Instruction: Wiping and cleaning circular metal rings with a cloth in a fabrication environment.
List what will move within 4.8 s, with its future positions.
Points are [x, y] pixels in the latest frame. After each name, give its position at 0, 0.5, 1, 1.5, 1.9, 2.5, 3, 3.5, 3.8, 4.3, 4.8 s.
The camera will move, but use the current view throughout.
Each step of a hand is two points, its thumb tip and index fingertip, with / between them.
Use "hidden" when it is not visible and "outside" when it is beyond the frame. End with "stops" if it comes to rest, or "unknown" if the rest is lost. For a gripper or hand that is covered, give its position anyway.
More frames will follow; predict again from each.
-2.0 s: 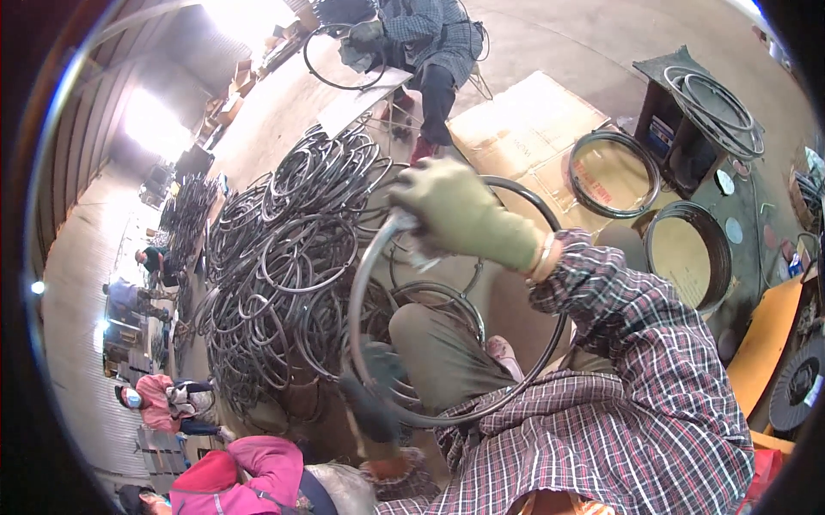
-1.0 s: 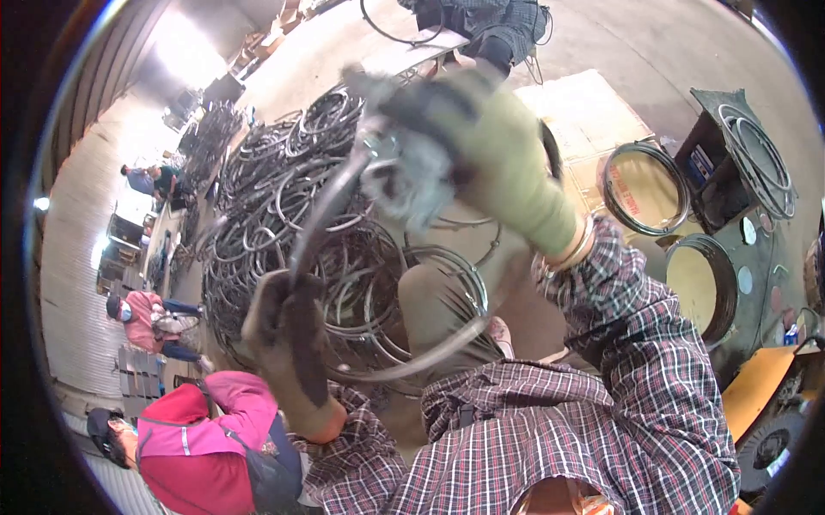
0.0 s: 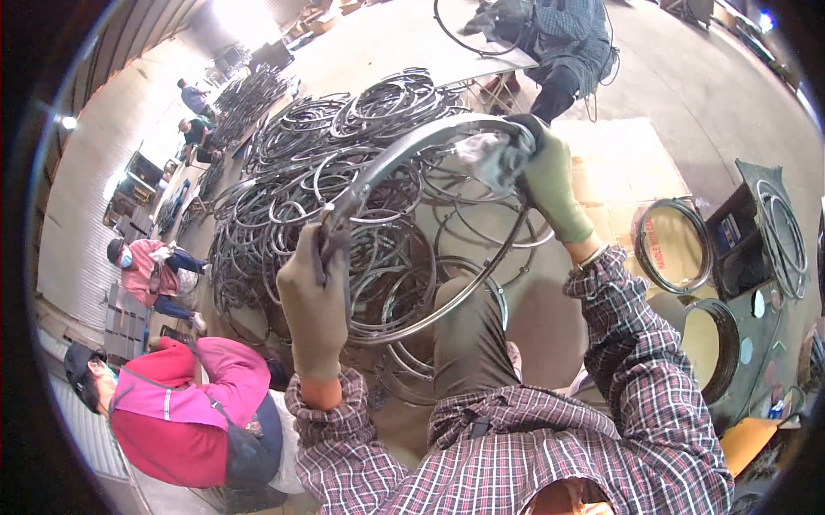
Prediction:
dark metal ring: [423, 225] [424, 230] [439, 227] [441, 228] [427, 230] [436, 225] [427, 227] [406, 255] [409, 248] [423, 247] [421, 245]
grey cloth rag: [495, 156] [506, 149] [430, 157] [388, 193] [502, 162] [505, 168] [502, 159] [388, 206] [469, 190] [500, 210] [498, 214]
left hand: [336, 242]/[326, 219] [368, 233]/[353, 224] [350, 247]/[336, 222] [359, 237]/[350, 226] [336, 245]/[326, 232] [343, 232]/[331, 228] [329, 252]/[314, 238] [311, 244]/[292, 232] [311, 238]/[295, 228] [327, 243]/[313, 217] [329, 234]/[311, 220]
right hand: [500, 138]/[499, 116] [501, 141]/[504, 114] [450, 146]/[441, 119] [429, 172]/[407, 154] [499, 163]/[509, 132] [508, 162]/[522, 131] [506, 149]/[512, 120] [426, 189]/[409, 144] [477, 190]/[481, 152] [515, 200]/[523, 174] [514, 204]/[516, 182]

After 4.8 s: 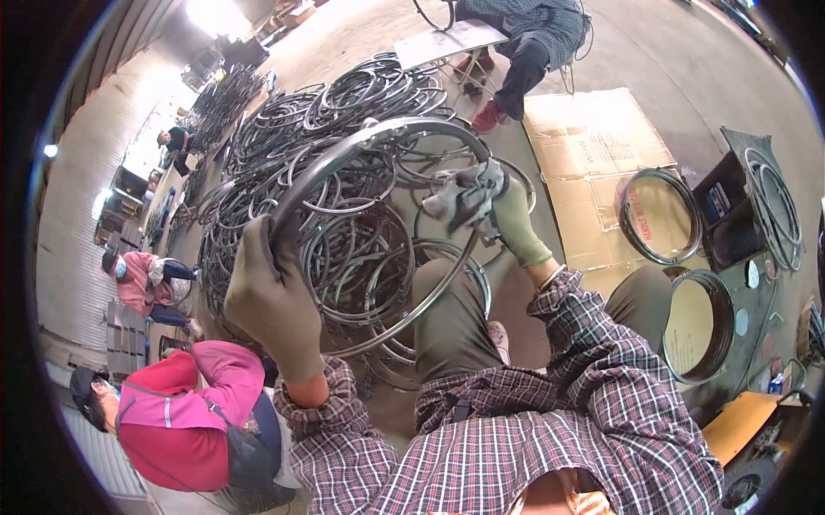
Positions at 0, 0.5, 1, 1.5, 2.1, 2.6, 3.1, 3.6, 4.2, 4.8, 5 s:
dark metal ring: [380, 234] [391, 235] [377, 236] [343, 224] [377, 242] [375, 248] [406, 239] [395, 242] [383, 247] [397, 260] [395, 263]
grey cloth rag: [464, 196] [471, 192] [466, 195] [433, 136] [461, 194] [463, 220] [473, 181] [382, 199] [478, 210] [405, 180] [397, 194]
left hand: [282, 233]/[265, 222] [291, 233]/[275, 212] [269, 244]/[255, 234] [237, 292]/[205, 269] [277, 232]/[262, 217] [269, 243]/[254, 230] [313, 226]/[286, 214] [273, 260]/[257, 249] [273, 269]/[253, 263] [316, 251]/[275, 216] [317, 239]/[291, 221]
right hand: [480, 185]/[481, 162] [486, 181]/[490, 159] [476, 181]/[475, 167] [443, 121]/[444, 87] [464, 180]/[471, 149] [471, 201]/[468, 180] [488, 184]/[497, 155] [416, 178]/[398, 126] [494, 197]/[483, 187] [413, 174]/[400, 131] [421, 183]/[411, 132]

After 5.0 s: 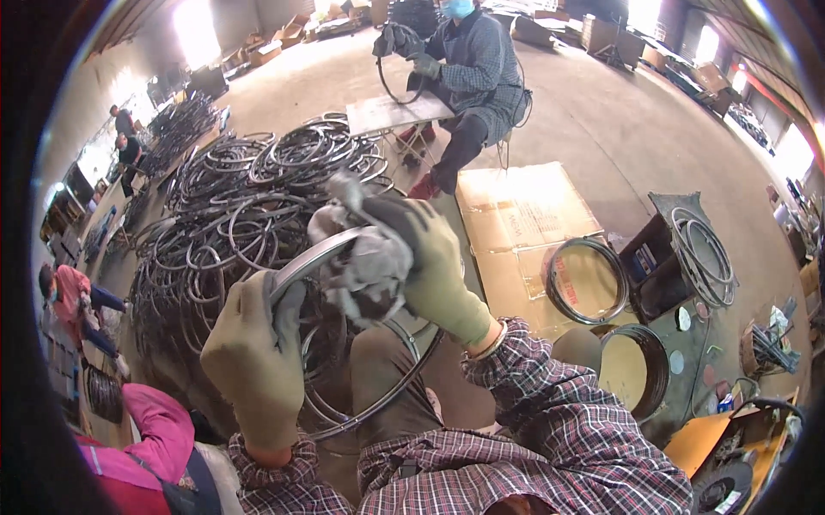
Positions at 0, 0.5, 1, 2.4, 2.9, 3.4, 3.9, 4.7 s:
dark metal ring: [361, 327] [373, 322] [369, 317] [353, 324] [354, 324] [354, 320] [355, 323] [346, 316]
grey cloth rag: [363, 261] [351, 255] [438, 272] [426, 303] [428, 302] [430, 301] [429, 303] [391, 238]
left hand: [288, 295]/[265, 274] [308, 279]/[293, 254] [289, 278]/[273, 256] [264, 314]/[243, 280] [266, 313]/[248, 278] [269, 305]/[247, 278] [264, 306]/[244, 279] [254, 302]/[239, 277]
right hand: [386, 253]/[384, 204] [375, 253]/[365, 202] [438, 265]/[443, 238] [436, 301]/[438, 284] [436, 304]/[441, 287] [440, 301]/[441, 287] [444, 299]/[441, 281] [391, 258]/[400, 218]

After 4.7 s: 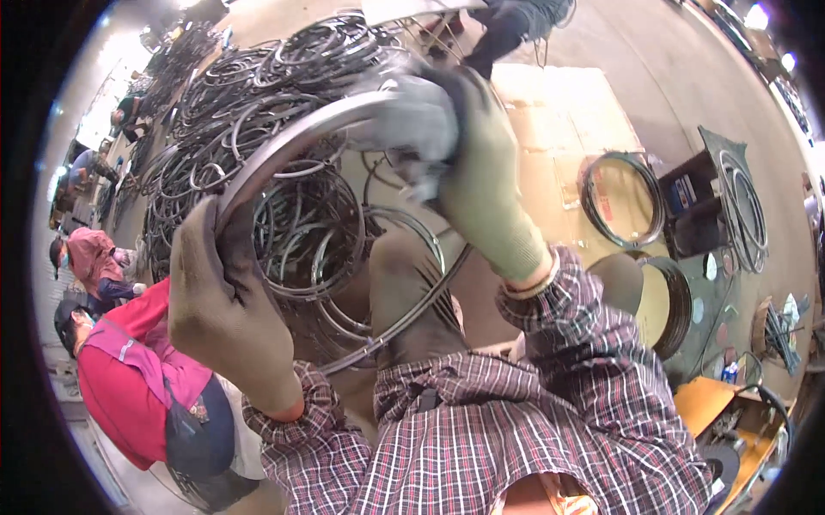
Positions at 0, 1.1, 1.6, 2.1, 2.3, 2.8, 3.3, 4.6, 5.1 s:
dark metal ring: [351, 232] [374, 232] [403, 238] [369, 219] [374, 230] [364, 222] [333, 227] [357, 231] [352, 229]
grey cloth rag: [410, 126] [332, 176] [461, 170] [436, 191] [387, 135] [428, 143] [447, 239] [475, 158] [469, 165]
left hand: [227, 232]/[204, 206] [249, 232]/[218, 185] [308, 218]/[312, 146] [244, 225]/[234, 160] [244, 222]/[230, 171] [213, 239]/[193, 194] [193, 236]/[181, 199] [206, 256]/[195, 199] [188, 253]/[169, 210]
right hand: [410, 152]/[421, 101] [389, 138]/[357, 74] [468, 157]/[488, 97] [470, 152]/[481, 120] [408, 136]/[428, 64] [437, 144]/[456, 98] [456, 228]/[457, 200] [456, 169]/[482, 130] [467, 153]/[501, 113]

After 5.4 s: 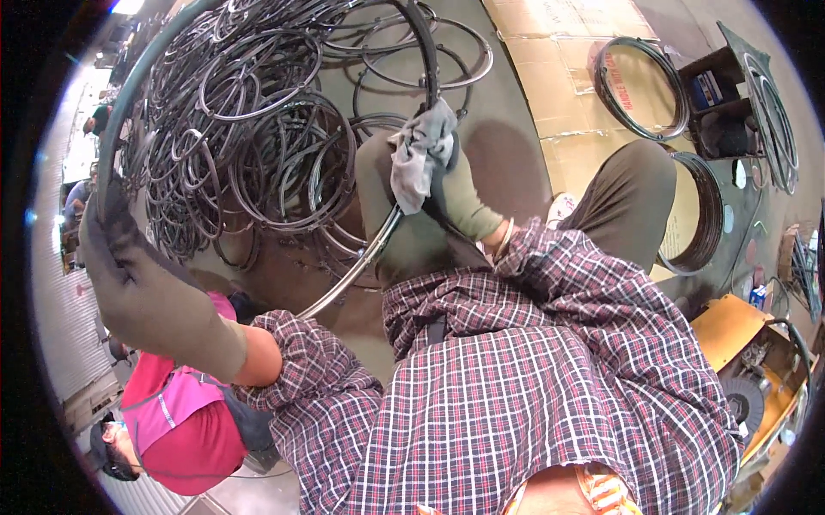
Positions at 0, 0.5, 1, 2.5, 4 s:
dark metal ring: [264, 148] [238, 134] [282, 117] [322, 29] [629, 104]
grey cloth rag: [421, 152] [465, 24] [433, 57] [551, 0] [708, 173]
left hand: [112, 215]/[100, 199] [124, 301]/[108, 286] [109, 251]/[113, 230] [115, 256]/[124, 259] [455, 80]/[500, 90]
right hand: [425, 142]/[420, 127] outside [493, 35]/[521, 2] [534, 66]/[522, 64] [698, 215]/[712, 199]

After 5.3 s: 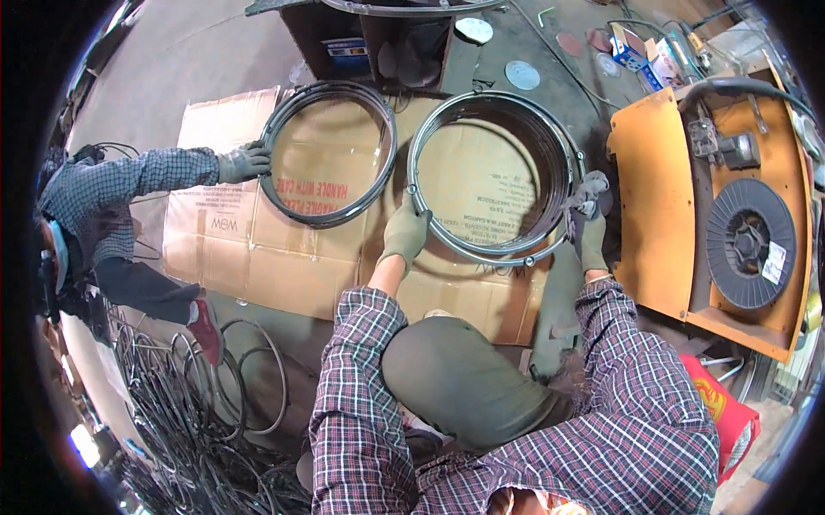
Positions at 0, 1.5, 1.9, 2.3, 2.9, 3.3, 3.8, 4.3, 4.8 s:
dark metal ring: [495, 178] [491, 175] [490, 178] [485, 179] [466, 187] stops
grey cloth rag: [586, 200] [585, 210] [583, 203] [584, 202] [587, 224] [502, 91] [357, 340] [359, 312] [360, 312]
left hand: [426, 211]/[408, 188] [428, 204]/[413, 188] [429, 205]/[413, 187] [427, 201]/[414, 182] [376, 270]/[371, 257] [376, 356]/[363, 337] [390, 345]/[375, 339] [397, 336]/[388, 332] [402, 338]/[391, 335]
right hand: [572, 205]/[581, 202] [565, 211]/[577, 206] [569, 206]/[581, 206] [572, 204]/[580, 207] [599, 223]/[601, 226] [524, 124]/[501, 108] [383, 326]/[363, 322] [380, 302]/[373, 295] [387, 304]/[378, 299]

